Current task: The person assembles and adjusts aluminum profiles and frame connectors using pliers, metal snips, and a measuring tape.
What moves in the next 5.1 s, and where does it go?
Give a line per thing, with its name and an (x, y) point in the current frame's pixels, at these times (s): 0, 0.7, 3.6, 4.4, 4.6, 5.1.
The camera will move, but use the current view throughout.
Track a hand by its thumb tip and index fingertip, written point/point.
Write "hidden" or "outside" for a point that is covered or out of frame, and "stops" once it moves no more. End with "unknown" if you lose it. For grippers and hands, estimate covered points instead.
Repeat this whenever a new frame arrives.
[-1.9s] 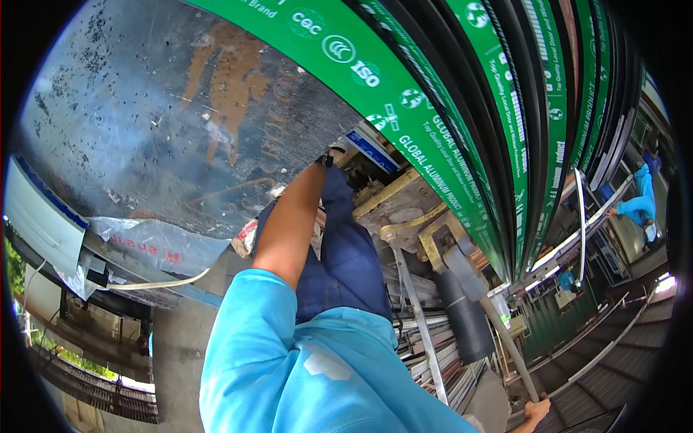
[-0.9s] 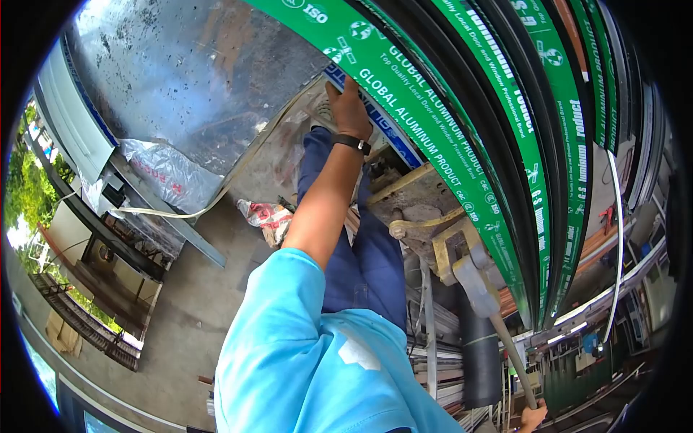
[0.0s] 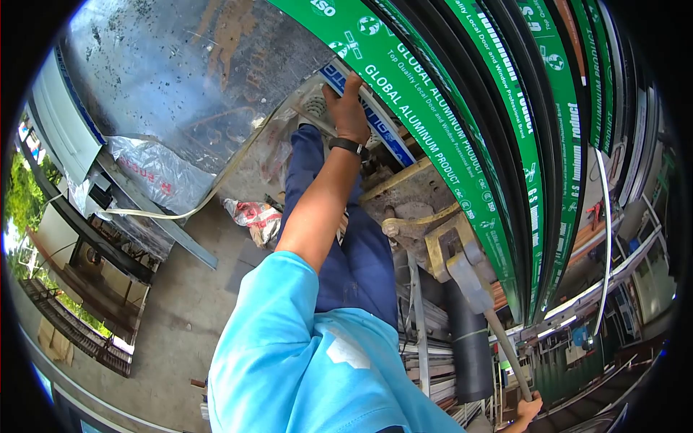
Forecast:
short white aluminum profile with blue tape: (371, 115) (370, 114) (363, 117) (360, 107) (357, 113) (350, 112)
long metal shear lever: (509, 352) (508, 351) (491, 336) (502, 366) (503, 360) (502, 373)
left hand: (350, 78)/(347, 75) (346, 72)/(341, 71) (333, 61)/(338, 55) (347, 75)/(343, 68) (341, 78)/(337, 71) (339, 80)/(343, 76)
right hand: (526, 397)/(530, 399) (525, 394)/(529, 399) (527, 390)/(527, 395) (533, 418)/(523, 431) (533, 407)/(527, 417) (542, 430)/outside

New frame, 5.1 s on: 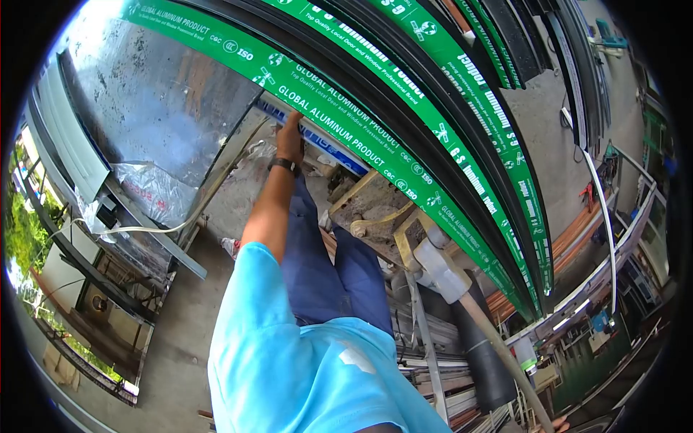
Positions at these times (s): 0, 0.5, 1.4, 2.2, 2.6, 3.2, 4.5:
short white aluminum profile with blue tape: (314, 135) (291, 146) (295, 178) (303, 301) outside outside (473, 423)
long metal shear lever: (509, 363) (515, 363) (522, 342) (519, 405) stops
left hand: (300, 109)/(304, 105) (237, 105)/(252, 96) (231, 139)/(267, 122) (229, 261)/(286, 222) (251, 385)/(260, 374) outside (94, 126)/(75, 137)
right hand: (568, 412)/(555, 431) (567, 409)/(556, 428) (567, 413)/(566, 419) (340, 428)/(418, 395) outside (234, 407)/outside (467, 424)/(493, 427)

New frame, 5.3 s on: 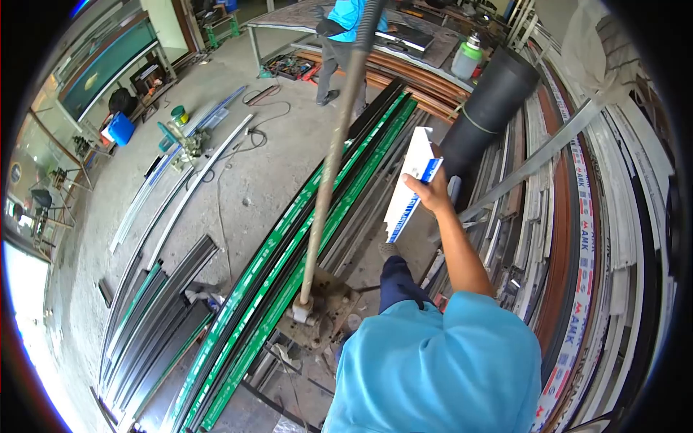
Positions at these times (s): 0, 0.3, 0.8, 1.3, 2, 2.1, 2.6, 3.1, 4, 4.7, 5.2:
short white aluminum profile with blue tape: (414, 182) (437, 127) (480, 108) (487, 55) (448, 10) (442, 7) (386, 15) (331, 23) (260, 36) (248, 41) (243, 38)
short white aluminum profile with blue tape: hidden hidden (391, 67) (380, 82) (357, 87) (356, 88) (352, 85) (343, 95) (337, 121) (264, 155) (207, 122)
left hand: (270, 359)/(248, 355) (323, 259)/(300, 234) (397, 73)/(400, 67) (397, 88)/(383, 86) (385, 87)/(369, 85) (385, 87)/(368, 86) (387, 84)/(370, 83) (379, 81)/(360, 85) (364, 89)/(347, 94) (269, 120)/(260, 134) (206, 93)/(198, 110)
right hand: (406, 177)/(418, 147) (432, 119)/(444, 105) (477, 106)/(485, 96) (508, 62)/(494, 42) (459, 17)/(445, 6) (449, 12)/(435, 1) (391, 18)/(377, 7) (335, 24)/(318, 18) (265, 40)/(251, 34) (249, 42)/(245, 36) (244, 38)/(243, 32)

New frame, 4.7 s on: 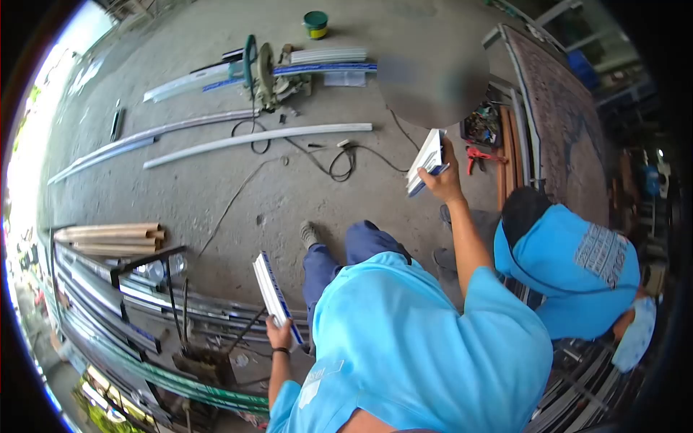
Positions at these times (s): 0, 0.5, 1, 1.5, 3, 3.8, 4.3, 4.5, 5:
short white aluminum profile with blue tape: (428, 162) (445, 108) (416, 1) outside outside (398, 8) (405, 7) outside outside
short white aluminum profile with blue tape: (276, 298) (274, 163) (293, 85) (314, 33) (330, 63) stops
left hand: (291, 321)/(274, 314) (278, 155)/(255, 160) (305, 51)/(282, 65) outside/(302, 18) (408, 41)/(412, 49) (461, 74)/(465, 78) (460, 87)/(461, 88) (450, 64)/(451, 65) (458, 61)/(459, 63)
right hand: (423, 168)/(440, 137) (444, 113)/(461, 95) (416, 3)/outside outside outside (405, 5)/(389, 13) (413, 3)/(399, 8) outside/(403, 1) outside

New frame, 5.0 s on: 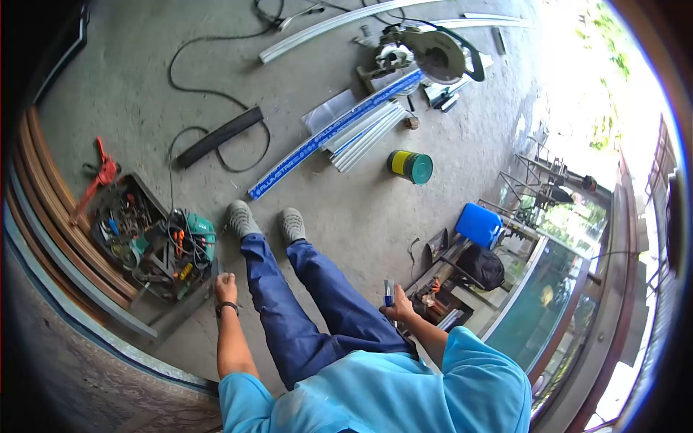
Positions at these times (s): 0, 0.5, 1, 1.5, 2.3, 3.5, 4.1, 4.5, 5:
short white aluminum profile with blue tape: (389, 293) (415, 276) (438, 258) (434, 254) (445, 235) (588, 310) (587, 334) (587, 341) (584, 354)
short white aluminum profile with blue tape: (363, 128) (363, 128) (375, 136) (385, 155) stops
dark rusty metal snips: hidden hidden (349, 141) (346, 142) (377, 133) (555, 336) (555, 356) (551, 362) (547, 372)
left hand: (232, 273)/(228, 274) (324, 194)/(309, 195) (359, 161)/(351, 161) (350, 147)/(346, 151) (384, 135)/(381, 129) (567, 348)/(561, 332) (566, 368)/(559, 356) (562, 373)/(556, 362) (554, 385)/(549, 376)
right hand: (382, 309)/(396, 286) (407, 286)/(419, 270) (432, 264)/(437, 256) (427, 261)/(432, 252) (441, 240)/(448, 229) (578, 314)/(602, 308) (578, 336)/(599, 337) (577, 341)/(599, 350) (571, 354)/(592, 370)

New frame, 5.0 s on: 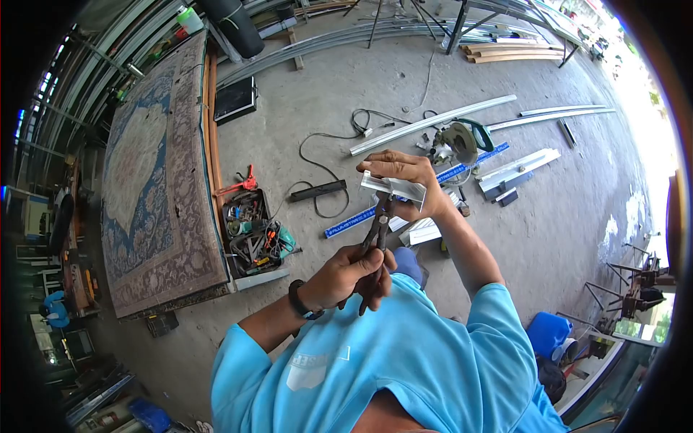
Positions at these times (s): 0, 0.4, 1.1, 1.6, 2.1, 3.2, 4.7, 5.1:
short white aluminum profile with blue tape: (394, 189) (394, 191) (406, 203) (405, 212) (395, 203) (380, 187) stops
dark rusty metal snips: (375, 244) (380, 249) (388, 256) (382, 264) (375, 260) (365, 246) (367, 255) (362, 251)
left hand: (374, 254)/(391, 268) (379, 257)/(398, 274) (385, 261)/(406, 272) (380, 273)/(392, 294) (371, 266)/(383, 290) (360, 252)/(387, 258) (362, 262)/(392, 266) (359, 258)/(371, 277)
right hand: (392, 207)/(364, 167) (388, 204)/(365, 168) (395, 207)/(375, 177) (401, 224)/(373, 192) (387, 217)/(364, 184) (369, 194)/(348, 166) (364, 199)/(346, 174) (367, 199)/(347, 174)

